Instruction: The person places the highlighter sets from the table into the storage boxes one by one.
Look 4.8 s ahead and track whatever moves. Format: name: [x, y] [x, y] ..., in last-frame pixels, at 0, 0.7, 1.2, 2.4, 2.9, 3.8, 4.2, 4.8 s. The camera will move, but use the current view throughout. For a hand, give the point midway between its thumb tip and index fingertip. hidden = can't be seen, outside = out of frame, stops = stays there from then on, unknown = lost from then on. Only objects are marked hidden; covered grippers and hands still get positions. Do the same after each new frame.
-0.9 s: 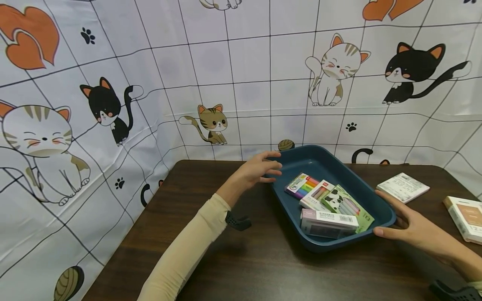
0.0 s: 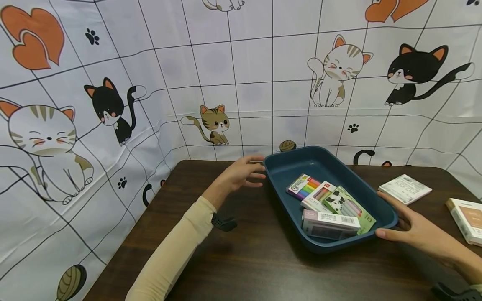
left hand: [261, 162] [262, 170] [266, 171] stops
right hand: [374, 206] [374, 206] [374, 206] [374, 206] [380, 204] [400, 196] [400, 197] [406, 194]

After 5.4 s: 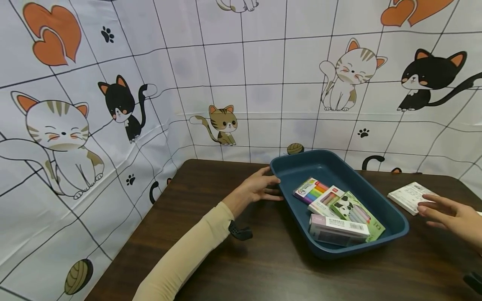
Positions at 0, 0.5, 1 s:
right hand: [416, 201] [424, 200] [427, 196]

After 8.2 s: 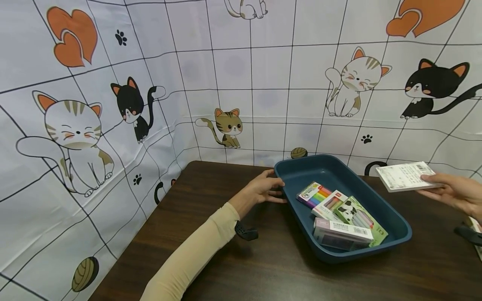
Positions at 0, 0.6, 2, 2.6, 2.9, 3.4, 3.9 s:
flat white highlighter box: hidden [390, 176] [338, 174] [327, 173] [325, 172] [320, 173] [304, 181]

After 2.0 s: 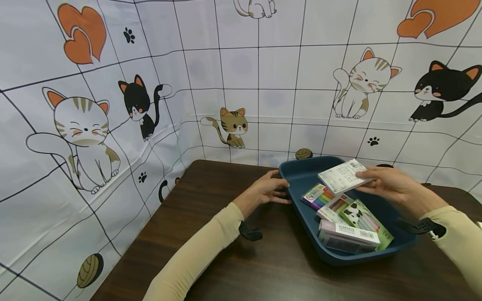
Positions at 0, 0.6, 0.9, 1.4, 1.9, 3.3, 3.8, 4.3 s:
flat white highlighter box: [346, 176] [335, 175] [333, 174] [328, 175] [311, 183] stops
right hand: [355, 170] [347, 169] [342, 169] [339, 168] [337, 169] [356, 165] [365, 164] [389, 168]

